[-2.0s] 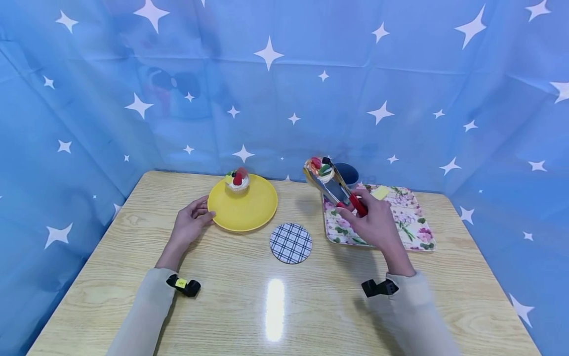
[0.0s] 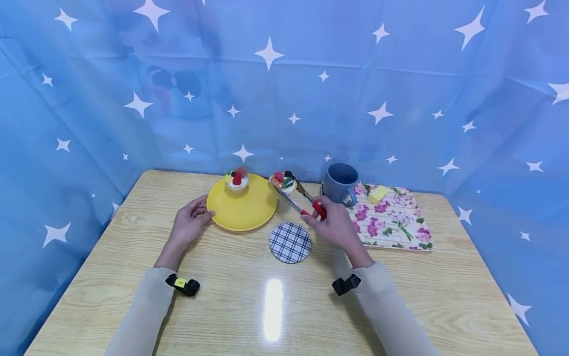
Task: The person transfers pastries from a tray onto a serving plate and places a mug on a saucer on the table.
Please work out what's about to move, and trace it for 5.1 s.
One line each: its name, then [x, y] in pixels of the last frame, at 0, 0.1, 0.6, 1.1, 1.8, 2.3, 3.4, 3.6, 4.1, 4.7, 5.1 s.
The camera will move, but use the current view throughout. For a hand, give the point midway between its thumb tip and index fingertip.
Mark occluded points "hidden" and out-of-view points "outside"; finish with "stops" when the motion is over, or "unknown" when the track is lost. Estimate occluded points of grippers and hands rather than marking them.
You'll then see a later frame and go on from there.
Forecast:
metal tongs with red handles: [301, 200] [299, 200] [290, 201] [284, 202] [279, 202] [278, 201] [282, 204] [283, 204] [288, 204] [296, 204] [301, 203]
cream tart with mixed fruit and green leaves: [284, 183] [282, 184] [273, 186] [267, 188] [262, 189] stops
right hand: [314, 209] [312, 209] [303, 210] [296, 210] [292, 209] [292, 210] [297, 213] [298, 214] [303, 215] [310, 216] [316, 214]

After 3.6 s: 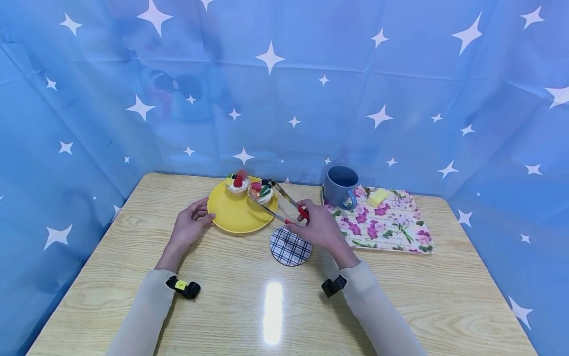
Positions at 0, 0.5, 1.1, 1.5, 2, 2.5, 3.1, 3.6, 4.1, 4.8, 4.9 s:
metal tongs with red handles: [284, 206] [288, 207] [296, 206] [301, 205] [310, 202] [321, 199] [335, 196] [346, 193] [358, 191] [375, 193] [376, 194]
right hand: [298, 216] [303, 217] [311, 218] [316, 216] [326, 214] [335, 209] [348, 204] [359, 201] [372, 201] [390, 203] [393, 204]

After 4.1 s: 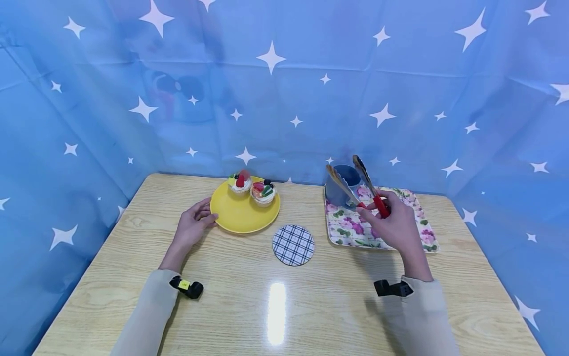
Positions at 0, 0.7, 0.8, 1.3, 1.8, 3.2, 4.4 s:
metal tongs with red handles: [360, 191] [378, 193] [379, 194] [392, 196] [398, 202] [397, 212] [394, 212]
right hand: [375, 200] [393, 203] [396, 203] [406, 206] [412, 210] [410, 220] [407, 221]

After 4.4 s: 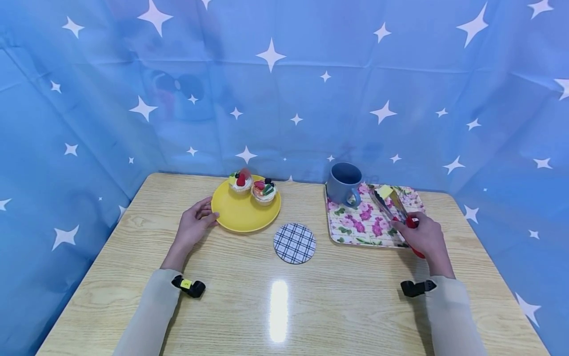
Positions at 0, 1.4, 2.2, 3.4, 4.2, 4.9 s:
metal tongs with red handles: [396, 210] [397, 206] [398, 199] [388, 193] [377, 194] [364, 196]
small pale yellow cake slice: [384, 192] [386, 185] [386, 176] [374, 169] [362, 170] [350, 172]
right hand: [409, 218] [411, 214] [412, 207] [403, 202] [392, 203] [381, 205]

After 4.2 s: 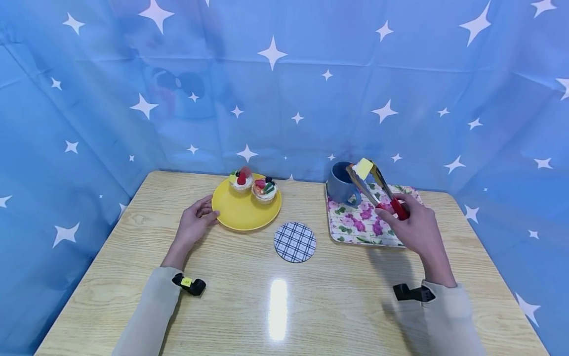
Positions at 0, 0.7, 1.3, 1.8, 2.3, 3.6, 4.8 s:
metal tongs with red handles: [378, 193] [365, 195] [354, 198] [346, 199] [339, 200] [311, 206] [287, 207]
small pale yellow cake slice: [363, 169] [351, 171] [339, 174] [330, 175] [322, 176] [295, 183] [270, 188]
right hand: [393, 202] [382, 204] [370, 208] [362, 208] [354, 210] [328, 214] [303, 217]

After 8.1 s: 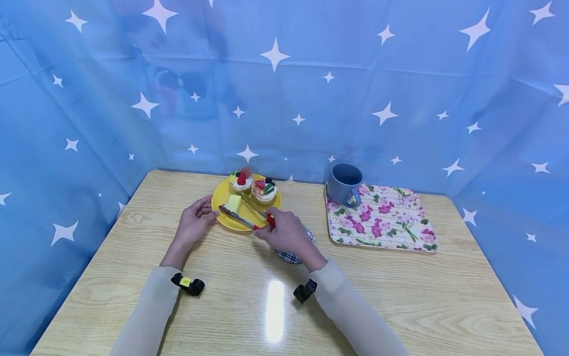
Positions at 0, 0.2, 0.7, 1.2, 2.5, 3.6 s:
metal tongs with red handles: [245, 217] [247, 217] [245, 222] [250, 223] [262, 224] [286, 212]
right hand: [266, 225] [267, 226] [265, 231] [270, 235] [281, 234] [301, 224]

